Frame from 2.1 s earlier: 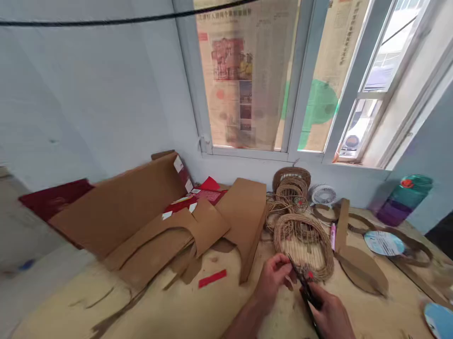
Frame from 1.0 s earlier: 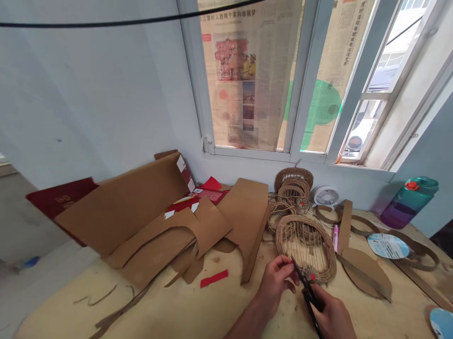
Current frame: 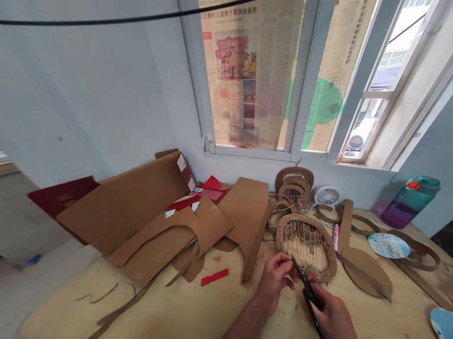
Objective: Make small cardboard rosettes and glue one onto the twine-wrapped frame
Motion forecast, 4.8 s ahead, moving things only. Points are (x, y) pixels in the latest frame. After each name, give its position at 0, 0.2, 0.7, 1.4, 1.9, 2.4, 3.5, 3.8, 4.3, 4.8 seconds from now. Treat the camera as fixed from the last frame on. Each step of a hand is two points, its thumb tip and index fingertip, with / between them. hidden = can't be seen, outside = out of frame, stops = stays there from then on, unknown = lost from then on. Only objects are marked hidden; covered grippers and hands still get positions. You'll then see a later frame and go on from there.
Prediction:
black scissors: (308, 288) (308, 288) (307, 288) (306, 289) (306, 289) (306, 289) (307, 289) (307, 289) (309, 288) (357, 297)
right hand: (305, 297)/(305, 306) (306, 298)/(306, 307) (306, 296)/(305, 304) (305, 296)/(307, 306) (304, 297)/(306, 305) (306, 297)/(307, 304) (308, 298)/(307, 305) (306, 298)/(304, 303) (309, 296)/(306, 304) (357, 305)/(366, 324)

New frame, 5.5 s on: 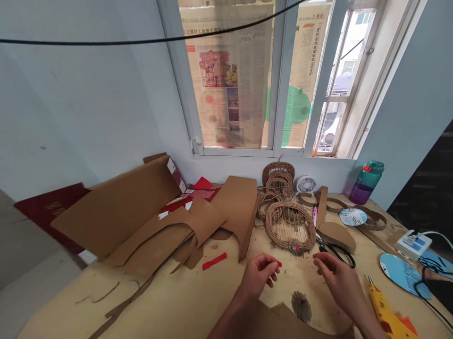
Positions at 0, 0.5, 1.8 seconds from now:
small red paper dot: (279, 265) (295, 301) hidden
left hand: (281, 263)/(279, 269) (293, 302)/(294, 312) (287, 306)/(292, 310)
right hand: (315, 261)/(311, 261) (299, 304)/(297, 314) (301, 301)/(299, 297)

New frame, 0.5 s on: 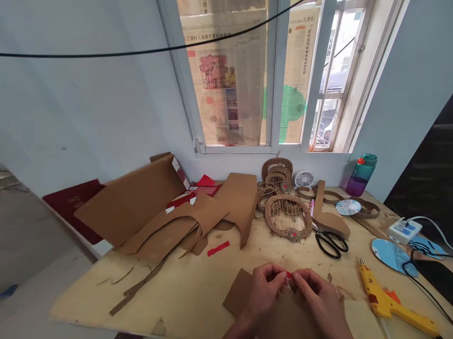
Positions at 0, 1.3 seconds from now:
right hand: (292, 276)/(292, 287) (296, 278)/(294, 277)

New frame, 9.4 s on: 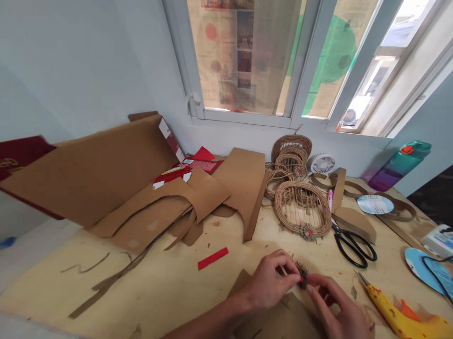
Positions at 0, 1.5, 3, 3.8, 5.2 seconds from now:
small red paper dot: (302, 279) (311, 276) (302, 273) stops
left hand: (296, 279)/(300, 283) (299, 285)/(306, 265) (302, 283)/(300, 275) stops

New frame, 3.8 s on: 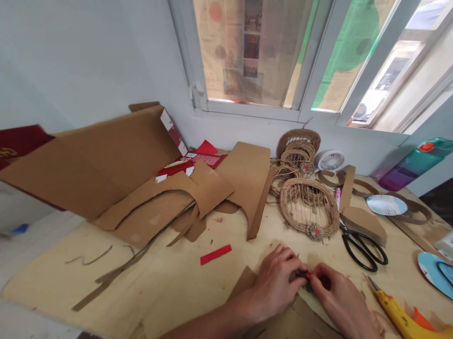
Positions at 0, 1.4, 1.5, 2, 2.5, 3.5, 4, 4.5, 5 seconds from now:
right hand: (312, 275)/(313, 288) (311, 273)/(315, 290) (311, 271)/(315, 290) (310, 272)/(314, 289) (312, 273)/(317, 292) (309, 279)/(304, 280) stops

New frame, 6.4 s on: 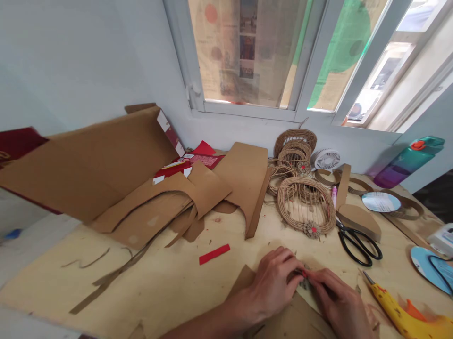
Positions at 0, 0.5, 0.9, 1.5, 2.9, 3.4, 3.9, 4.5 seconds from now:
small red paper dot: (304, 273) (306, 274) (307, 274) (310, 277) (294, 245) hidden hidden hidden
small brown rosette: (303, 277) (306, 279) (306, 279) (307, 278) (293, 244) stops
left hand: (303, 280)/(306, 276) (301, 283)/(306, 283) (299, 284)/(304, 285) (299, 278)/(306, 272) (300, 261)/(295, 240) (299, 252)/(290, 245) (301, 257)/(290, 246) (299, 256)/(288, 244)
right hand: (310, 283)/(304, 281) (309, 280)/(305, 277) (309, 282)/(306, 279) (316, 286)/(311, 277) (298, 245)/(297, 250) (297, 246)/(294, 250) (298, 251)/(294, 249) (298, 252)/(297, 252)

